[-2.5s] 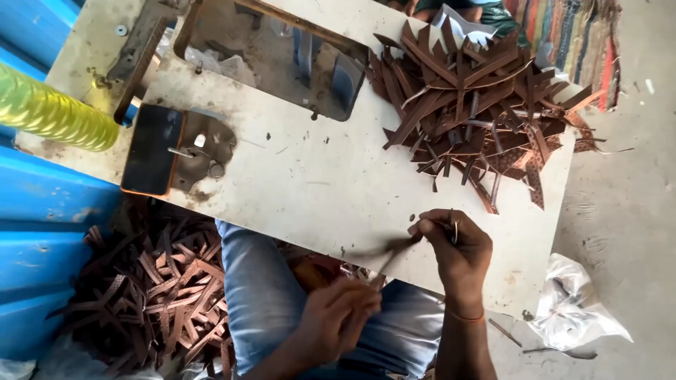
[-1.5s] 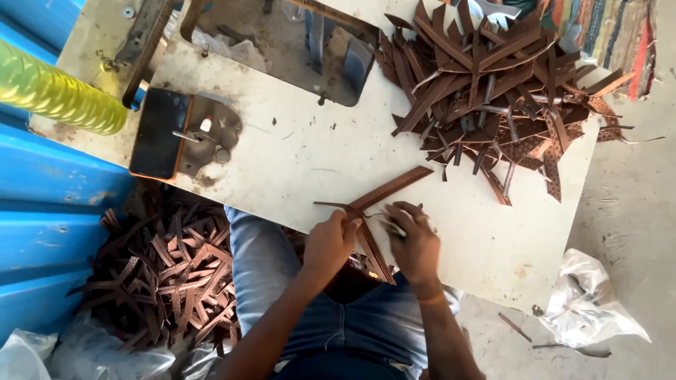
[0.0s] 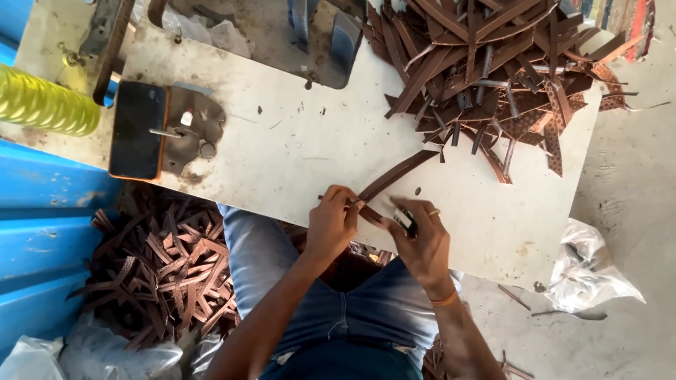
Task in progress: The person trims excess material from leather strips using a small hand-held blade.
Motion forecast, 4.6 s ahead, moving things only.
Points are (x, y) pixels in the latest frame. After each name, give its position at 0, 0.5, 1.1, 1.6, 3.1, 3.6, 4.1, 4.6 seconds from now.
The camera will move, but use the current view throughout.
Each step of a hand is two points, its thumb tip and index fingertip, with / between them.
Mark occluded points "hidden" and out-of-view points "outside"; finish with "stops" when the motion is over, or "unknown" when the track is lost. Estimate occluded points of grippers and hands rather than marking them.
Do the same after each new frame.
small metal thread snips: (405, 220) (386, 222) (384, 217) (383, 217) (384, 215) (383, 215) (395, 221) (385, 222)
right hand: (381, 220)/(399, 197) (378, 223)/(386, 211) (381, 220)/(385, 209) (377, 215)/(381, 208) (378, 217)/(384, 208) (377, 216)/(381, 208) (387, 215)/(392, 208) (379, 222)/(386, 212)

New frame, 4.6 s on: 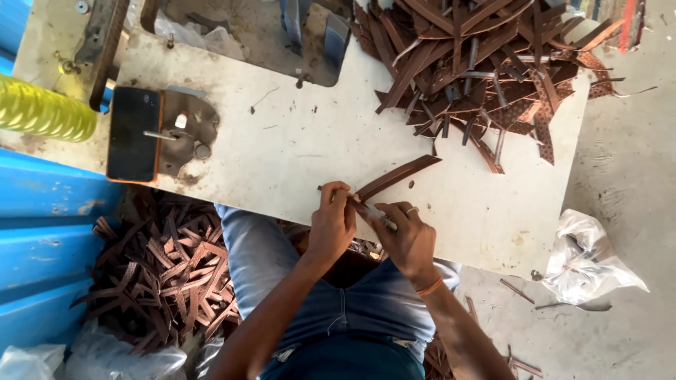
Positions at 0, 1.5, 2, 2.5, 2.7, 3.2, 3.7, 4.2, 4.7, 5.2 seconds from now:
small metal thread snips: (380, 216) (375, 213) (374, 207) (376, 210) (372, 209) (372, 208) (283, 271) (345, 257) (399, 245) (407, 220)
brown V-shaped leather strap: hidden hidden hidden hidden hidden hidden hidden hidden (372, 198) (327, 183)
thin leather strip: hidden hidden (341, 191) (329, 187) (324, 183) (286, 182) hidden hidden hidden hidden
left hand: (353, 201)/(350, 198) (360, 199)/(353, 199) (356, 197)/(352, 197) (343, 194)/(345, 200) (344, 193)/(345, 198) (307, 186)/(314, 187) (339, 247)/(335, 243) (340, 251)/(342, 247) (368, 222)/(376, 215) (327, 197)/(332, 197)
right hand: (375, 217)/(381, 207) (370, 211)/(373, 205) (377, 210)/(378, 200) (378, 211)/(377, 204) (371, 213)/(372, 202) (372, 210)/(370, 202) (292, 286)/(266, 253) (501, 127)/(504, 125) (386, 243)/(385, 230) (390, 214)/(393, 205)

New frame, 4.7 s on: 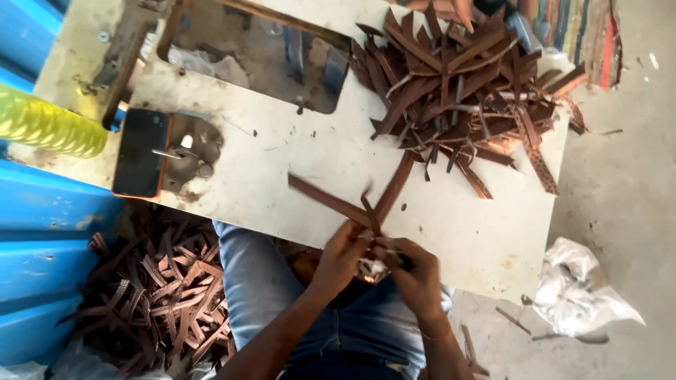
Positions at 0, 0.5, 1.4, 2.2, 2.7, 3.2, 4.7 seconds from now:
small metal thread snips: (395, 256) (403, 233) (372, 226) (380, 230) (371, 223) (366, 221) (364, 214)
brown V-shaped leather strap: (370, 211) (327, 197) (374, 196) (364, 198) stops
left hand: (366, 235)/(373, 228) (327, 211)/(332, 211) (361, 221)/(357, 205) (347, 209)/(347, 209) (351, 212)/(350, 210) stops
right hand: (383, 254)/(382, 242) (387, 226)/(389, 218) (367, 229)/(373, 217) (371, 228)/(378, 215) (367, 225)/(374, 217) (362, 225)/(368, 214) (365, 219)/(371, 213)

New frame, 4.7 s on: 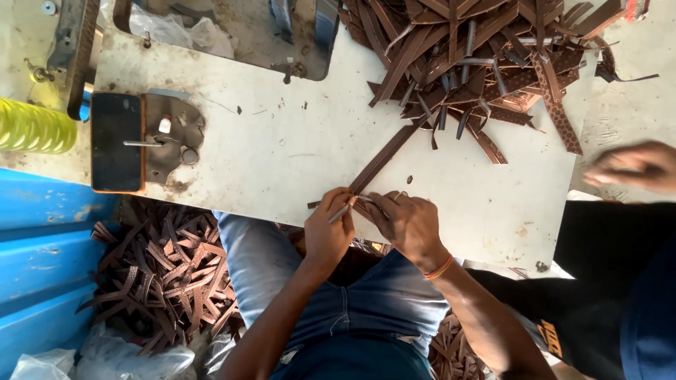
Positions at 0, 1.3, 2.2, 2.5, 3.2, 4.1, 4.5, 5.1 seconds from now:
small metal thread snips: (365, 199) (381, 209) (379, 211) (371, 207) (361, 202) (373, 206) (364, 204) (367, 200)
left hand: (351, 201)/(350, 196) (345, 192)/(347, 197) (348, 194)/(342, 194) (346, 194)/(342, 195) (344, 195)/(342, 196) stops
right hand: (367, 205)/(372, 198) (368, 216)/(380, 197) (374, 217)/(381, 196) (368, 211)/(376, 198) (369, 205)/(368, 198) (369, 201)/(371, 195) (361, 207)/(364, 197) (366, 202)/(368, 191)

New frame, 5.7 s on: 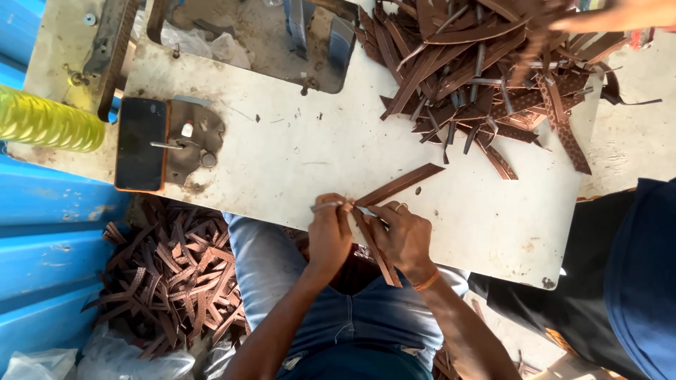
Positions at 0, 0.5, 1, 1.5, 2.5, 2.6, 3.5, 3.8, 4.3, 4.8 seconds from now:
small metal thread snips: (373, 215) (371, 216) (376, 217) (387, 249) (440, 68) (427, 55) (413, 209) (392, 221) (402, 238) (372, 234)
brown V-shaped leather strap: (370, 203) (370, 202) (368, 202) (388, 218) hidden hidden hidden hidden hidden hidden
brown V-shaped leather strap: hidden hidden hidden hidden hidden hidden (372, 214) (372, 208) (347, 209) (357, 197)
thin leather strip: (327, 206) (319, 197) (318, 198) (255, 209) hidden hidden hidden hidden hidden hidden
left hand: (345, 203)/(343, 204) (341, 198)/(341, 200) (341, 198)/(341, 199) (273, 210)/(279, 206) (344, 246)/(339, 246) (342, 243)/(337, 240) (341, 232)/(338, 224) (367, 230)/(366, 208) (337, 247)/(340, 233) (347, 212)/(339, 212)
right hand: (370, 215)/(371, 206) (364, 220)/(372, 207) (372, 218)/(375, 210) (379, 251)/(386, 237) (444, 72)/(451, 37) (436, 80)/(440, 50) (398, 206)/(397, 195) (394, 226)/(398, 214) (549, 230)/(524, 225) (380, 242)/(382, 231)

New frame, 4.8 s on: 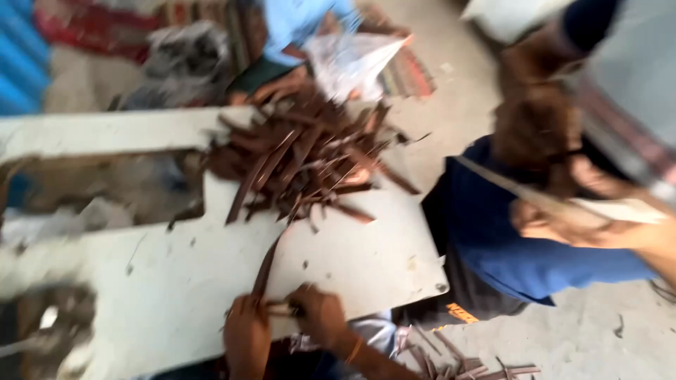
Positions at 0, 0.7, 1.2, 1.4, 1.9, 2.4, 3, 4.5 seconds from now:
small metal thread snips: (284, 309) (284, 305) (280, 301) (275, 298) (284, 298) (273, 293) (270, 298) (273, 300)
left hand: (261, 301)/(256, 304) (263, 298)/(264, 298) (261, 298)/(262, 297) (263, 296)/(264, 297) (256, 293)/(258, 292) (255, 292)/(259, 292) (250, 299)/(251, 299) (237, 303)/(244, 300)
right hand: (295, 312)/(292, 301) (283, 308)/(280, 290) (285, 303)/(277, 292) (280, 301)/(274, 291) (280, 301)/(276, 290) (276, 294)/(272, 287) (275, 300)/(269, 290) (269, 304)/(271, 292)

